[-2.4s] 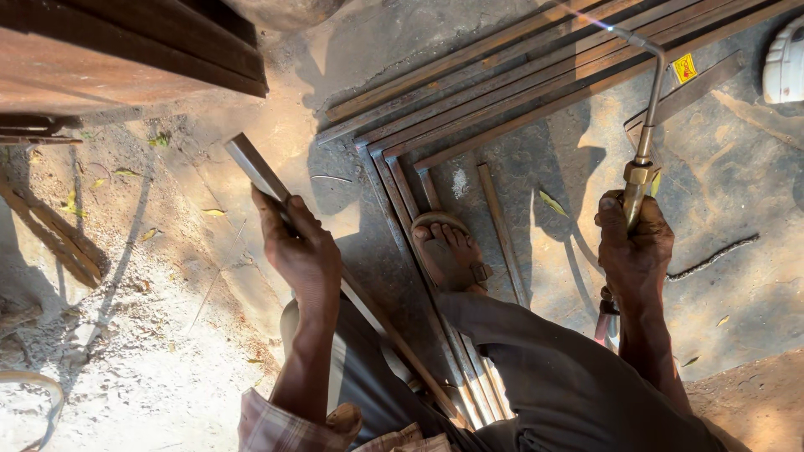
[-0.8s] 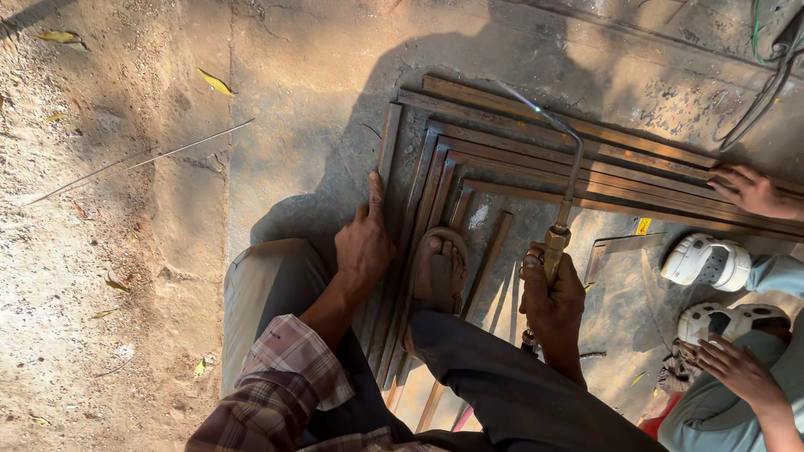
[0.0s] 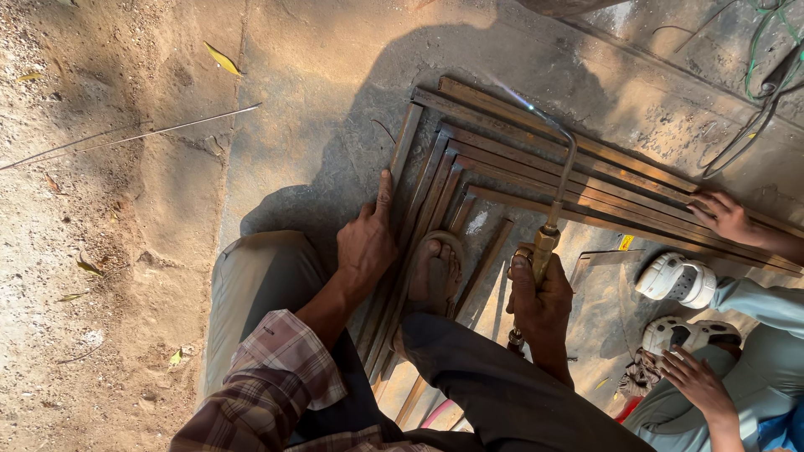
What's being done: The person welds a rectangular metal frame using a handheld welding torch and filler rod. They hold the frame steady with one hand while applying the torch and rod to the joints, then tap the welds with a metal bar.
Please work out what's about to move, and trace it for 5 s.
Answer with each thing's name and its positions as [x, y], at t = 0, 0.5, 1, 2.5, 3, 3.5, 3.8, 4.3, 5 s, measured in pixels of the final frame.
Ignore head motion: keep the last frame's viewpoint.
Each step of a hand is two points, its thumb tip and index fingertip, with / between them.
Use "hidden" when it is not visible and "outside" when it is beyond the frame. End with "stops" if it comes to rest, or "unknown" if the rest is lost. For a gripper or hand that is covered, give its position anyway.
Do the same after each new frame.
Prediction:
brass gas welding torch: [546, 239] [538, 232] [540, 212] [530, 155] [509, 153] stops
left hand: [387, 233]/[380, 168] [386, 229]/[379, 164] [383, 228]/[376, 160] [393, 209]/[387, 154] stops
right hand: [520, 262]/[517, 253] [512, 256]/[514, 251] [520, 239]/[528, 239] [536, 195]/[570, 191] [519, 194]/[548, 187] [515, 194]/[542, 186] stops

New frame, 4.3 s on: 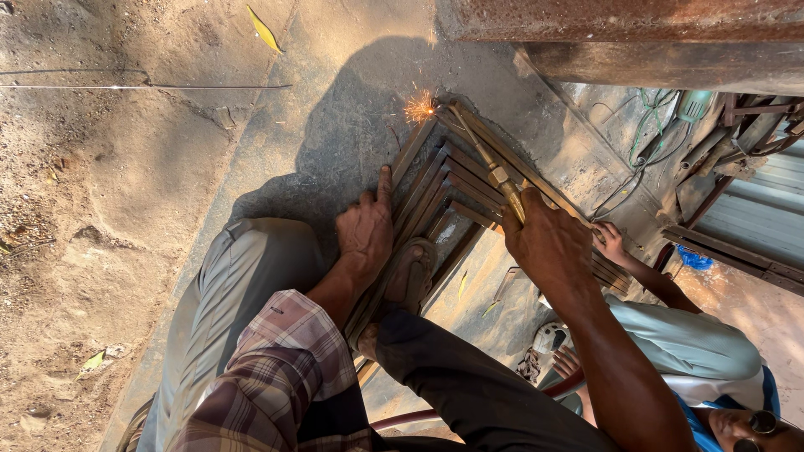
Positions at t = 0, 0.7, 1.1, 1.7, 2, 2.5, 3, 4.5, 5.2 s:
brass gas welding torch: [500, 177] [496, 175] [496, 175] [496, 174] [495, 174] [534, 228] [468, 242] [438, 215] [431, 216]
short grey square metal bar: [366, 226] [365, 227] [366, 226] [366, 225] [365, 227] [369, 221] [363, 234] [362, 245] [362, 245]
thin filler rod: [148, 87] [148, 87] [148, 87] [148, 87] [148, 87] [148, 87] [148, 87] [269, 78] [336, 116]
left hand: [382, 212]/[382, 157] [380, 211]/[382, 157] [382, 211]/[381, 157] [382, 211]/[382, 158] [380, 212]/[381, 160] [377, 222]/[379, 165] [375, 222]/[376, 165] [343, 111]/[322, 99] [398, 132]/[385, 123]
right hand: [505, 213]/[524, 209] [503, 211]/[522, 205] [502, 210]/[520, 204] [502, 210]/[520, 203] [500, 211]/[519, 202] [521, 257]/[514, 256] [445, 265]/[440, 270] [426, 233]/[415, 240] [420, 236]/[408, 240]

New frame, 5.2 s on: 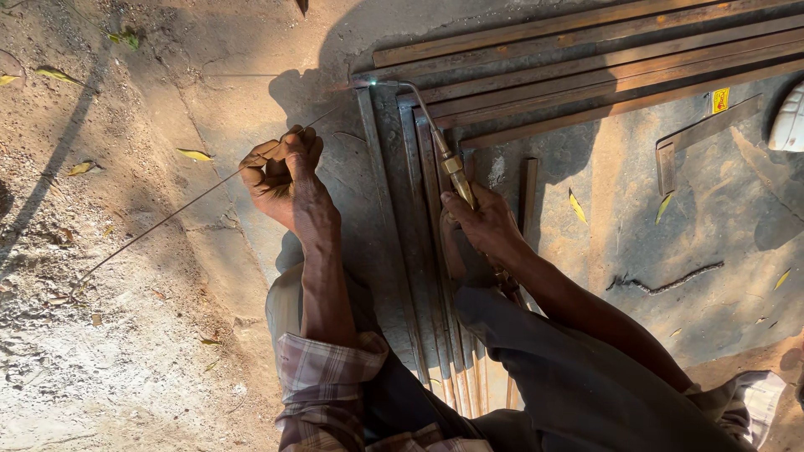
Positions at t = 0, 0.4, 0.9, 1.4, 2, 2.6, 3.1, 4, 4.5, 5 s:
thin filler rod: [207, 192] [212, 189] [214, 189] [215, 189] [219, 187] stops

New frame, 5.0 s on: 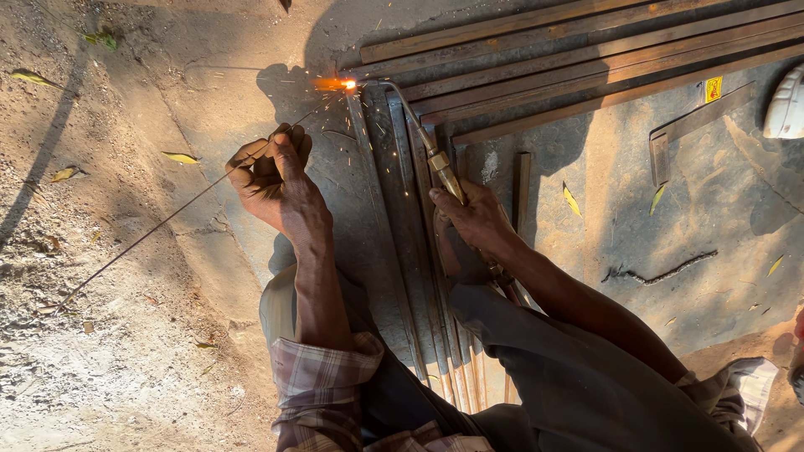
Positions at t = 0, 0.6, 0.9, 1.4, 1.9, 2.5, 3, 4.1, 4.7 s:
brass gas welding torch: [438, 162] [437, 163] [437, 164] [437, 162] [438, 163] [438, 163] [435, 164] [437, 161] [528, 175]
thin filler rod: [205, 192] [204, 193] [204, 195] [208, 191] [208, 191] [211, 190] [212, 192] [215, 191] [235, 209]
left hand: [279, 140]/[270, 141] [283, 141]/[273, 140] [283, 142]/[271, 142] [285, 137]/[275, 139] [284, 139]/[272, 139] [286, 138]/[274, 138] [284, 138]/[274, 138] [282, 137]/[273, 141] [284, 169]/[286, 172]
right hand: [436, 194]/[440, 206] [436, 195]/[439, 204] [434, 195]/[439, 206] [434, 193]/[439, 204] [436, 194]/[438, 203] [437, 194]/[439, 204] [435, 194]/[439, 204] [437, 193]/[439, 201] [509, 207]/[502, 210]

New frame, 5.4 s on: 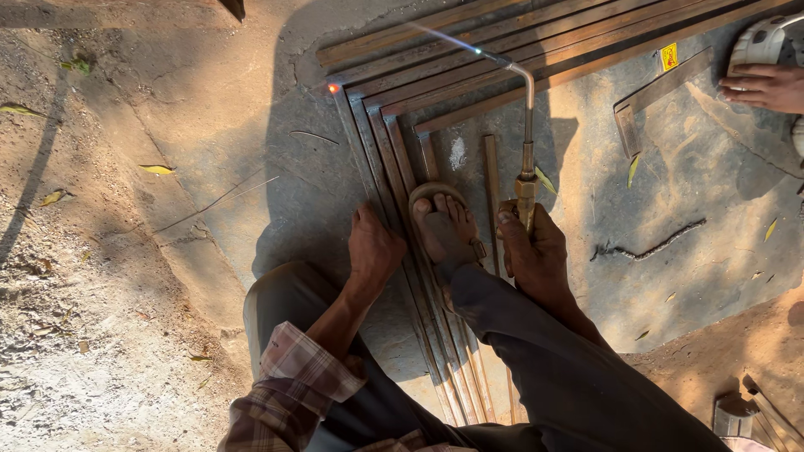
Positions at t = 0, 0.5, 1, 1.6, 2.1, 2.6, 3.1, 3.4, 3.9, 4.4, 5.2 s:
brass gas welding torch: [526, 188] [579, 192] [655, 199] [651, 200] [644, 193] [632, 183] [630, 188] [635, 200] [633, 205] [627, 207] [625, 199]
short rusty square metal bar: [501, 270] [501, 270] [518, 236] [677, 93] [397, 58] [436, 219] [318, 230] [327, 222] [343, 205] [361, 196] [322, 201]
long rusty square metal bar: [490, 6] [490, 6] [490, 6] [490, 6] [490, 6] [490, 6] [490, 6] [490, 6] outside outside outside
left hand: [383, 231]/[373, 214] [490, 198]/[470, 193] [529, 159]/[510, 145] unknown
right hand: [506, 217]/[500, 217] [551, 218]/[545, 214] [616, 222]/[618, 220] [622, 221]/[630, 223] [615, 215]/[620, 221] [607, 204]/[612, 209] [603, 210]/[605, 214] [608, 221]/[609, 223] [606, 227]/[609, 226] [600, 228]/[602, 229] [598, 220]/[598, 221]

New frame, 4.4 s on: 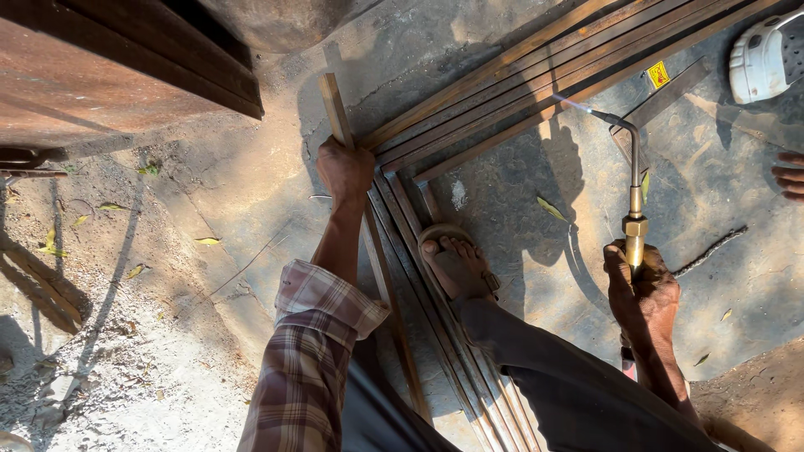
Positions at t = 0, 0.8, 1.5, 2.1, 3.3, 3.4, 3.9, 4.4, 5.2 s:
brass gas welding torch: [634, 227] [628, 220] [628, 220] [626, 220] [598, 203] [595, 200] [586, 195] [577, 184] [521, 159]
short rusty square metal bar: [373, 245] [338, 253] [335, 253] [344, 251] [366, 286] [366, 281] [363, 274] [351, 264] [346, 258]
long rusty square metal bar: [540, 40] [515, 45] [500, 39] [511, 42] [499, 46] stops
left hand: [358, 146]/[349, 142] [309, 141]/[296, 147] [310, 149]/[307, 157] [320, 138]/[310, 157] [371, 223]/[350, 212] [371, 220]/[349, 210] [385, 234]/[349, 207] [397, 231]/[356, 200] [401, 231]/[363, 194]
right hand: [609, 251]/[614, 252] [604, 244]/[607, 245] [605, 244]/[607, 243] [601, 243]/[605, 244] [579, 233]/[580, 231] [578, 231]/[579, 228] [570, 227]/[568, 223] [564, 223]/[562, 209] [519, 203]/[518, 189]

